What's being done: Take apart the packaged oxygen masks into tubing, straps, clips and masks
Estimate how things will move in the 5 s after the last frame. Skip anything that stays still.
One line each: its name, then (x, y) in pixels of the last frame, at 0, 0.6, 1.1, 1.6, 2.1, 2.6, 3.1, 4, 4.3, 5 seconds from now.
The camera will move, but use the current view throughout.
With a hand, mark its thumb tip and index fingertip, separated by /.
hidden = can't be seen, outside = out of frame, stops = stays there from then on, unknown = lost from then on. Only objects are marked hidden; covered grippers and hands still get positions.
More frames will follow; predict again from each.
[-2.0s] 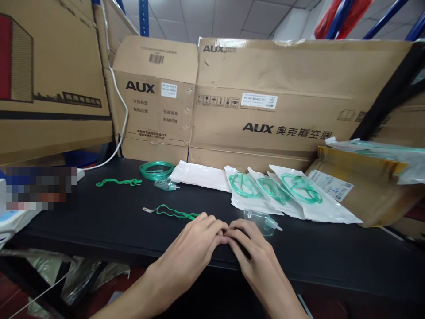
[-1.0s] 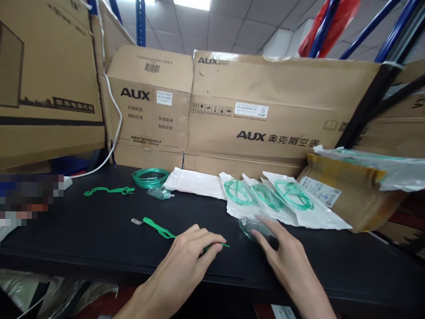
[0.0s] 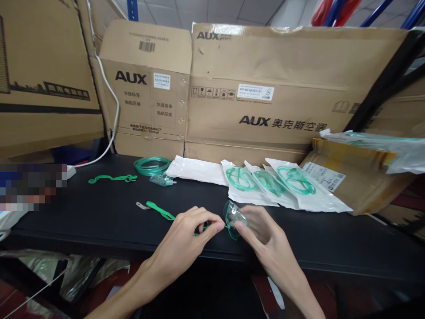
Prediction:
green elastic strap: (166, 214) (168, 215) (169, 216) (171, 221) (169, 220) (165, 225) (165, 225) (209, 230) (206, 232) (199, 230)
clear oxygen mask: (236, 220) (232, 219) (230, 216) (224, 216) stops
left hand: (221, 223)/(226, 229) (225, 230)/(231, 232) (225, 230)/(230, 233) (228, 238)/(233, 224) (221, 232)/(228, 225) (218, 232)/(228, 226) (219, 232)/(228, 225) (218, 230)/(227, 224) (210, 234)/(227, 209) (202, 226)/(218, 205)
right hand: (235, 220)/(239, 214) (231, 227)/(234, 213) (234, 231)/(227, 230) (232, 231)/(229, 234) (235, 228)/(236, 232) (224, 235)/(226, 232) (230, 230)/(232, 230) (232, 227)/(235, 199) (221, 228)/(218, 201) outside/(176, 307)

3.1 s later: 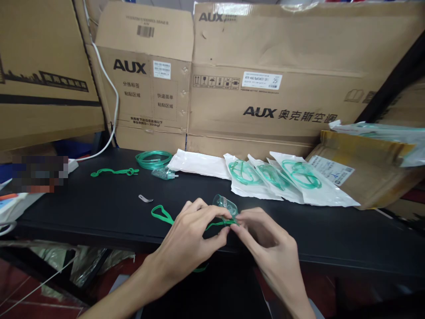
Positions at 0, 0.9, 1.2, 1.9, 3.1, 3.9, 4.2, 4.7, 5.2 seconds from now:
green elastic strap: (167, 218) (212, 223) (210, 226) (202, 223) (173, 209) (203, 219) (216, 219) (222, 225) (225, 226)
clear oxygen mask: (225, 208) (225, 209) (226, 212) (225, 210) (224, 210) (226, 207) (232, 216) stops
left hand: (223, 225)/(232, 218) (221, 223)/(230, 218) (214, 227)/(231, 202) (205, 219)/(221, 199) (226, 243)/(231, 246) (209, 207)/(213, 207) (209, 206)/(214, 200) (211, 211)/(218, 207) (210, 213)/(218, 214)
right hand: (234, 223)/(236, 224) (236, 220)/(239, 192) (225, 221)/(221, 195) outside/(180, 296) (237, 248)/(234, 263) (224, 207)/(225, 196) (239, 211)/(233, 209) (238, 218)/(234, 210) (239, 217)/(236, 209)

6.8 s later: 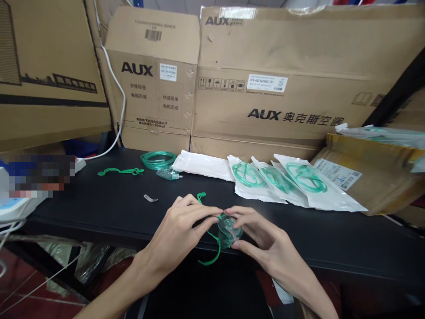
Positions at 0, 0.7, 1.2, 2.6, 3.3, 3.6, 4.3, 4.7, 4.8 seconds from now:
green elastic strap: (216, 240) (215, 240) (213, 231) (210, 225) (214, 225) (222, 221) (218, 220) (212, 218) (211, 216)
clear oxygen mask: (229, 230) (227, 238) (227, 231) (227, 228) (226, 227) (225, 228) (228, 216) stops
left hand: (215, 218)/(224, 212) (217, 217)/(228, 214) (213, 216)/(223, 209) (221, 224)/(228, 217) (221, 227)/(229, 218) (219, 225)/(226, 217) (221, 224)/(227, 212) (220, 221)/(219, 221) (217, 216)/(216, 218)
right hand: (232, 240)/(234, 231) (226, 220)/(222, 220) (231, 218)/(226, 221) (232, 220)/(233, 222) (236, 220)/(233, 227) (261, 214)/(262, 220) (230, 216)/(230, 210) (225, 223)/(224, 211) (226, 222)/(225, 211)

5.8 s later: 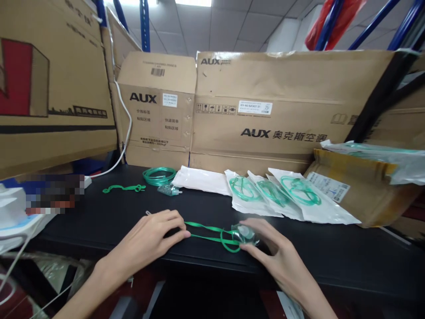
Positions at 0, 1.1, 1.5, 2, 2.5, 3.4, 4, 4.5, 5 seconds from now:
green elastic strap: (206, 230) (208, 234) (208, 234) (208, 234) (248, 227) (248, 232) stops
clear oxygen mask: (244, 235) (247, 243) (248, 244) (247, 243) (275, 234) (280, 234) stops
coiled green tubing: (159, 175) (161, 173) (161, 173) (156, 135) (213, 225) (208, 221) stops
right hand: (242, 240)/(240, 225) (235, 246)/(234, 230) (235, 246)/(234, 231) (235, 245)/(234, 230) (273, 236)/(269, 218) (206, 202)/(205, 193) outside/(174, 302) unknown

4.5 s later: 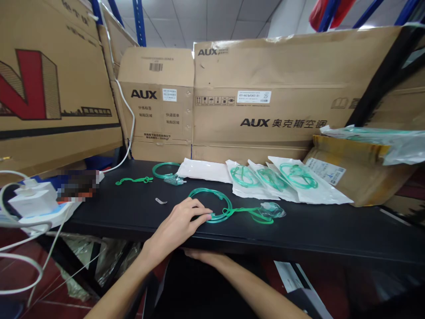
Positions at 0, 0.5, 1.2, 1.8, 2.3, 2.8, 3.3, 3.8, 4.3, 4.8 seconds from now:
green elastic strap: (246, 211) (246, 211) (246, 211) (274, 195) (241, 205) (248, 214) (247, 215) (244, 196) (263, 190) (221, 221)
clear oxygen mask: (272, 211) (272, 211) (274, 209) (287, 196) (262, 204) (259, 200) (253, 197) (249, 197) (284, 186) (236, 214)
coiled green tubing: (210, 205) (209, 205) (210, 205) (208, 205) (210, 205) (211, 207) (202, 202) (202, 202) (209, 205) (201, 207)
left hand: (210, 215)/(215, 214) (210, 215)/(214, 214) (211, 214)/(215, 214) (211, 215)/(214, 214) (218, 214)/(221, 214) (223, 206)/(225, 192) (241, 199)/(244, 203) (248, 204)/(252, 208) (207, 216)/(212, 213) (207, 212)/(211, 213)

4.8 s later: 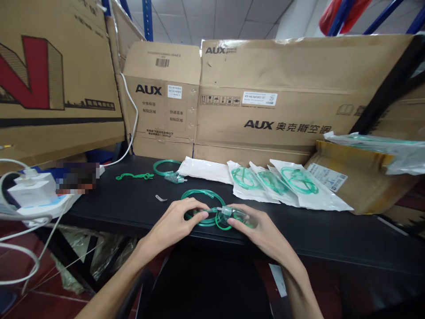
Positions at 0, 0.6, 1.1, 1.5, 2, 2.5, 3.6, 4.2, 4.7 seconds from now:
green elastic strap: (222, 222) (222, 230) (241, 228) (246, 229) (242, 231) (239, 244) stops
left hand: (208, 213)/(212, 214) (209, 212)/(214, 213) (215, 207)/(222, 207) (216, 208)/(222, 208) (218, 210)/(224, 210) (218, 212)/(222, 212) (219, 213)/(220, 219) (220, 216)/(221, 219) (220, 217)/(223, 214)
right hand: (230, 218)/(227, 208) (228, 222)/(225, 213) (227, 226)/(229, 210) (242, 225)/(230, 210) (235, 228)/(229, 216) (230, 220)/(231, 223) (228, 223)/(229, 220) (229, 221)/(229, 224) (229, 219)/(238, 229)

